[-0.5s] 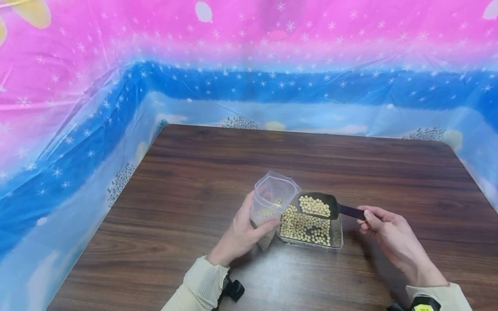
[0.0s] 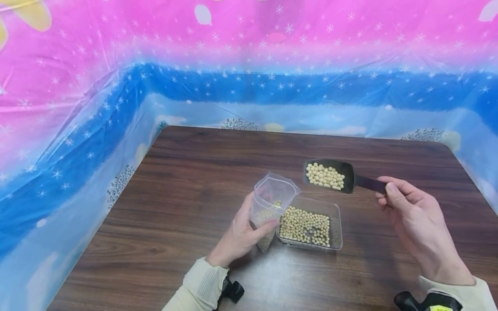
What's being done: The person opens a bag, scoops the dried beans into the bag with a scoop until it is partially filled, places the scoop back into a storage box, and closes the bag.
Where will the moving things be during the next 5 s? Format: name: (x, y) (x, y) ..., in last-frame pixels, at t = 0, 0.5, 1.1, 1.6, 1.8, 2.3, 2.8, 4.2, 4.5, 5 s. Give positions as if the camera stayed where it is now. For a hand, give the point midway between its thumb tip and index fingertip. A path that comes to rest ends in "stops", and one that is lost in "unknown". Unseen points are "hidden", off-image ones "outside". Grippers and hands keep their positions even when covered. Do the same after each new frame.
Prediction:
black plastic scoop: (348, 178) (336, 172) (336, 169) (335, 167) (334, 167) (330, 171) (344, 190) (311, 218) (313, 219) (321, 212)
right hand: (370, 183) (369, 171) (371, 167) (372, 163) (372, 162) (369, 165) (376, 173) (333, 215) (333, 215) (341, 208)

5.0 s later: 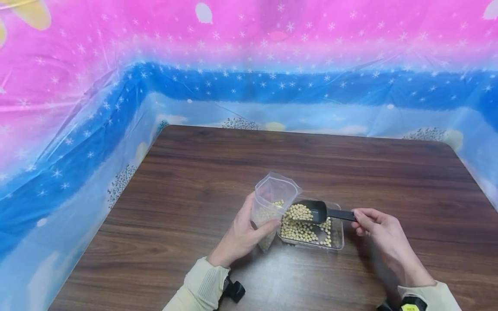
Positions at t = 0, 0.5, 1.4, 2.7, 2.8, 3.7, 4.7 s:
black plastic scoop: (322, 213) (340, 203) (337, 167) (332, 170) (333, 170) (335, 219) (325, 227)
right hand: (342, 208) (358, 203) (370, 174) (374, 171) (374, 172) (344, 200) (339, 215)

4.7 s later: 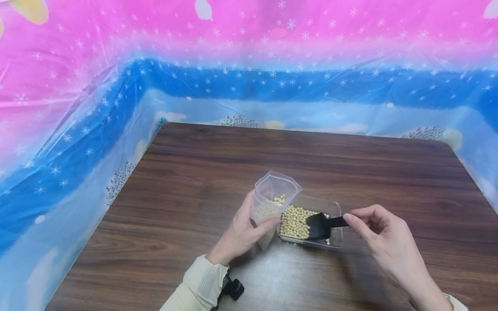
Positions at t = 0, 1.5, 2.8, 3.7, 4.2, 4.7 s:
black plastic scoop: (324, 225) (333, 206) (343, 162) (351, 182) (333, 212) (318, 210)
right hand: (338, 213) (352, 207) (388, 160) (375, 181) (334, 201) (337, 202)

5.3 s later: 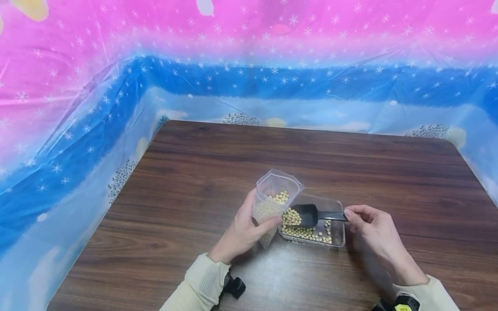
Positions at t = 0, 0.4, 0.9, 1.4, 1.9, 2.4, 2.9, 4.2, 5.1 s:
black plastic scoop: (314, 215) (325, 207) (350, 184) (348, 156) (337, 156) (333, 170) (340, 217) (319, 214) (353, 168)
right hand: (336, 207) (341, 204) (372, 188) (387, 158) (383, 153) (383, 168) (343, 197) (337, 210) (382, 171)

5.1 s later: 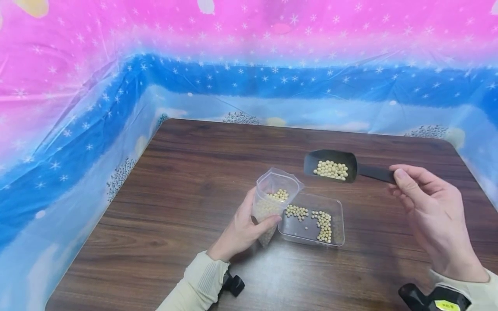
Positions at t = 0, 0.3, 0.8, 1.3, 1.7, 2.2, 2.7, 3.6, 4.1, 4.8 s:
clear plastic zip bag: (273, 203) (273, 203) (273, 202) (273, 202) (273, 202) (274, 203) (269, 205) (250, 204) (254, 205) (254, 207)
black plastic scoop: (351, 168) (342, 161) (336, 162) (331, 165) (336, 193) (319, 226) (302, 247) stops
left hand: (268, 199) (268, 199) (269, 199) (268, 198) (268, 199) (269, 198) (264, 196) (218, 185) (229, 194) (227, 193)
right hand: (381, 172) (378, 161) (379, 157) (375, 161) (365, 185) (341, 213) (274, 198) (265, 188) (273, 184) (276, 190)

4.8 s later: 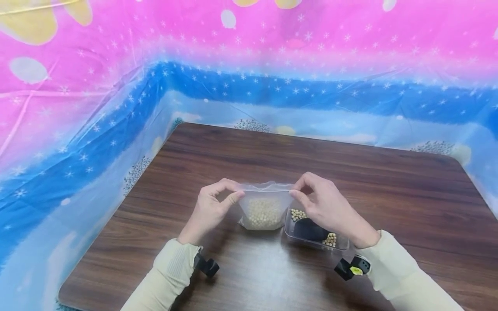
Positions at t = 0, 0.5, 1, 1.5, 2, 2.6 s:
left hand: (240, 192) (241, 189) (251, 191) (252, 193) (256, 191) (250, 190)
right hand: (285, 191) (276, 193) (267, 191) stops

